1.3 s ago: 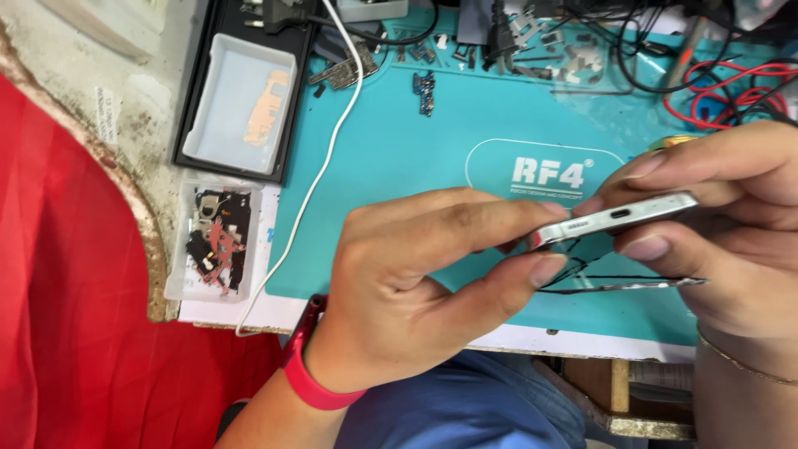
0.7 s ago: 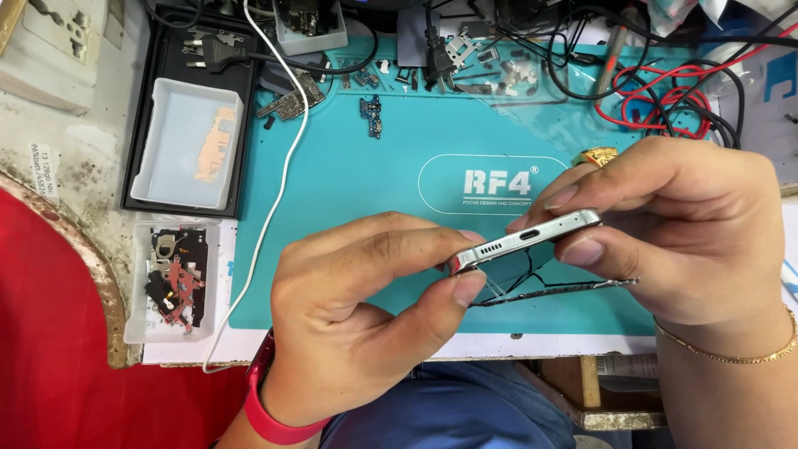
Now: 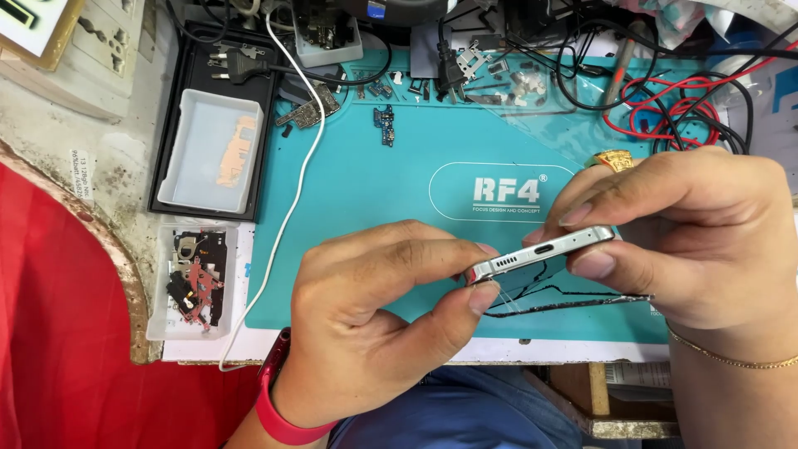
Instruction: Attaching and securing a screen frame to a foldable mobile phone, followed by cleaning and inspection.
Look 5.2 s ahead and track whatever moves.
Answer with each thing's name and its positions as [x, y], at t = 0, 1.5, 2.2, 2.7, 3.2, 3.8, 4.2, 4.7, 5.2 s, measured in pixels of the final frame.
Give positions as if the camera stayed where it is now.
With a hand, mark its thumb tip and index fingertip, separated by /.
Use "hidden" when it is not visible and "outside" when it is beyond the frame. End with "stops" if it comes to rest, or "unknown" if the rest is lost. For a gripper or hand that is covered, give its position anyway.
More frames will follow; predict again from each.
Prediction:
black foldable phone: [542, 253] [450, 260] [450, 284] [439, 290] [434, 289] [432, 285] [433, 285] [441, 277] [431, 278]
thin black screen frame: [561, 304] [456, 177] [425, 235] [413, 244] [418, 251] [421, 249] hidden hidden hidden
left hand: [492, 288]/[488, 266] [359, 230]/[363, 223] [380, 301]/[346, 251] [372, 313]/[351, 235] [340, 323]/[354, 249] [306, 354]/[326, 278] [314, 347]/[326, 309] [398, 335]/[410, 292] [407, 338]/[406, 291]
right hand: [576, 265]/[579, 222] [596, 244]/[614, 153] [466, 357]/[449, 300] [424, 375]/[403, 288] [428, 337]/[399, 286] [421, 330]/[417, 284] [423, 329]/[423, 290] [430, 345]/[434, 291] [429, 260]/[417, 237]

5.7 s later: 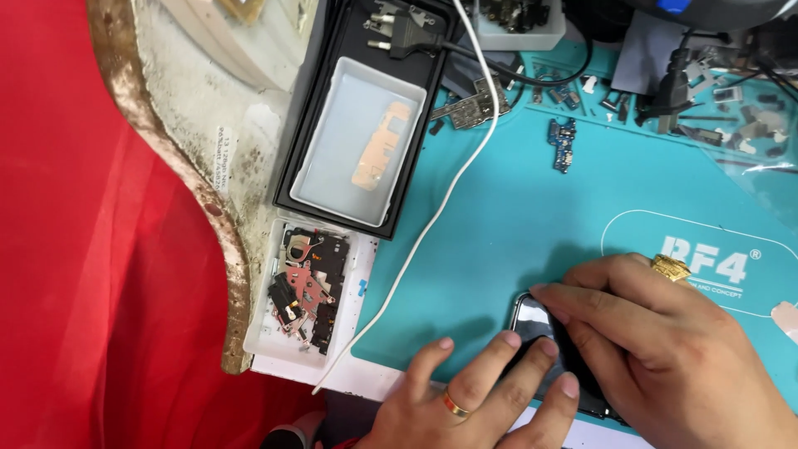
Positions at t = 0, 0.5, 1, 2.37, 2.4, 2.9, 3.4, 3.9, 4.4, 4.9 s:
black foldable phone: [592, 362] [581, 357] [589, 364] [601, 362] [600, 362] [595, 360] [592, 359] [587, 362] [596, 358] [608, 370]
left hand: [560, 403]/[566, 382] [550, 402]/[556, 380] [535, 412]/[558, 380] [483, 360]/[551, 328] [484, 362]/[551, 328] [479, 358]/[545, 334] [486, 353]/[541, 334] [489, 356]/[540, 327] [479, 374]/[540, 321] [549, 395]/[559, 336]
right hand: [563, 319]/[538, 291] [576, 325]/[530, 293] [588, 329]/[535, 291] [551, 401]/[522, 391] [550, 400]/[523, 389] [554, 408]/[524, 390] [572, 419]/[530, 390] [564, 432]/[521, 384] [519, 415]/[515, 347] [652, 437]/[646, 418]

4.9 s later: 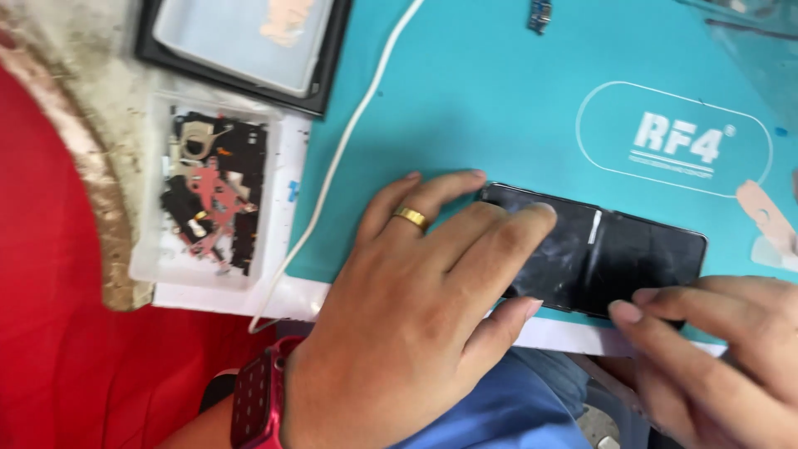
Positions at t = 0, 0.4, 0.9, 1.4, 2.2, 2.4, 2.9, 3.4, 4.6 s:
black foldable phone: [590, 259] [602, 258] [615, 260] [614, 260] [595, 250] [581, 246] [609, 258] [617, 261] [624, 257]
left hand: [528, 293]/[543, 219] [560, 291]/[555, 226] [515, 272]/[561, 217] [531, 279]/[557, 225] [541, 284]/[541, 271] [534, 276]/[534, 273] [538, 277]/[570, 243] [504, 285]/[609, 216] [521, 280]/[603, 259]
right hand: [627, 327]/[623, 309] [605, 338]/[615, 320] [598, 332]/[577, 316] [594, 336]/[564, 313] [583, 234]/[524, 183] [569, 223]/[515, 177] [701, 197]/[643, 172] [695, 246]/[671, 221] [693, 353]/[695, 316]

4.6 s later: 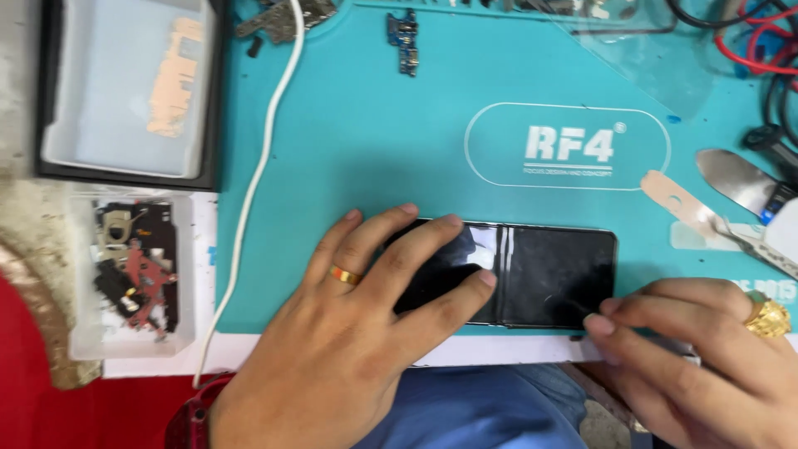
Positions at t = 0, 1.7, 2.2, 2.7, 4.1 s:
curved metal tweezers: [757, 247] [770, 248] [729, 245] [681, 242] hidden
left hand: [411, 309]/[483, 278] [409, 306]/[484, 248] [389, 301]/[494, 238] [397, 304]/[498, 248] [445, 348]/[494, 249]
right hand: [604, 354]/[597, 317] [765, 255]/[779, 219] unknown

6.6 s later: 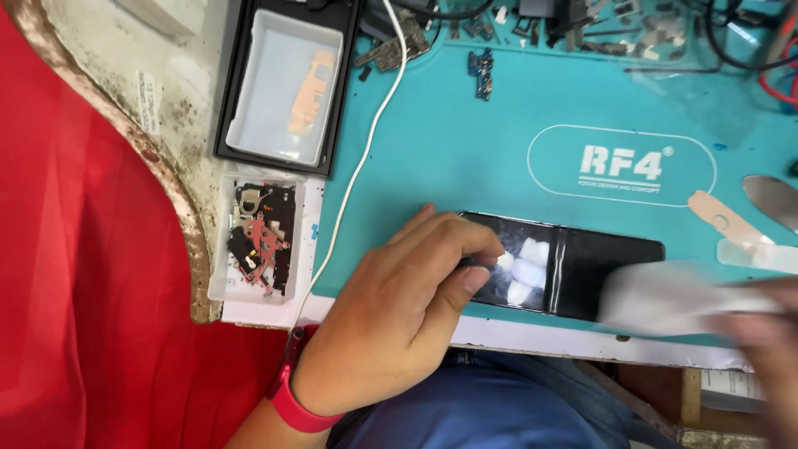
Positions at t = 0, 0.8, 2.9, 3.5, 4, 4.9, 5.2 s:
black foldable phone: [556, 269] [540, 276] [566, 274] [569, 274] [576, 271] stops
curved metal tweezers: hidden hidden outside [627, 211] [622, 211] [601, 226] [599, 227]
white cleaning cloth: [661, 299] [465, 292] outside outside outside hidden hidden
left hand: [478, 267]/[491, 263] [474, 273]/[466, 279] [509, 227]/[540, 249] [521, 219]/[544, 251] [528, 211]/[548, 246] stops
right hand: [725, 310]/[732, 292] [587, 279]/[526, 255] outside/[797, 240] [673, 222]/[628, 190] [669, 218]/[627, 194] [651, 225]/[614, 220] [654, 225]/[609, 222]

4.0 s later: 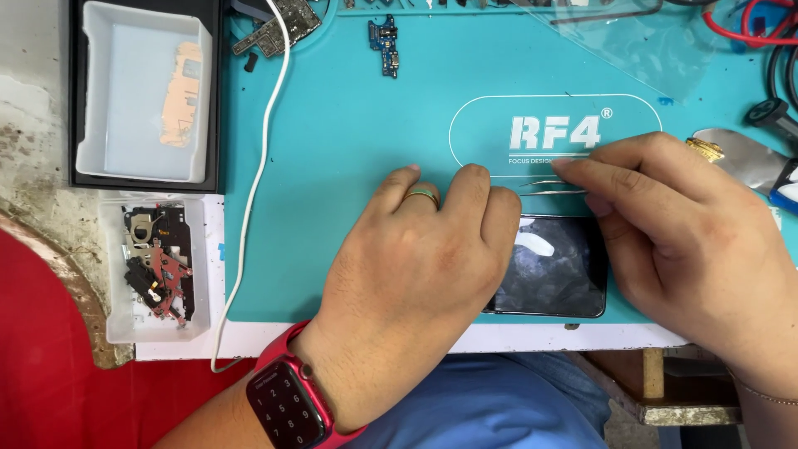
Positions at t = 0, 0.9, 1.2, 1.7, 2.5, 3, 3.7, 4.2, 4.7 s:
black foldable phone: [505, 264] [506, 263] [507, 263] [507, 263] [505, 263] [501, 264] [486, 263] stops
curved metal tweezers: [557, 187] [531, 209] [529, 211] [528, 211] [527, 210] [527, 211] [646, 131] [635, 130] [635, 130]
left hand: [447, 201]/[473, 238] [445, 201]/[473, 234] [447, 204]/[473, 235] [449, 205]/[474, 236] [447, 207]/[474, 234] [446, 206]/[471, 230] [442, 213]/[443, 241] [429, 248]/[467, 211] [434, 247]/[464, 211]
right hand: [612, 189]/[563, 166] [589, 201]/[547, 199] [591, 200]/[542, 202] [587, 202]/[541, 204] [585, 202]/[540, 204] [585, 202]/[542, 200] [676, 144]/[659, 124] [608, 194]/[575, 186] [583, 226]/[515, 206]

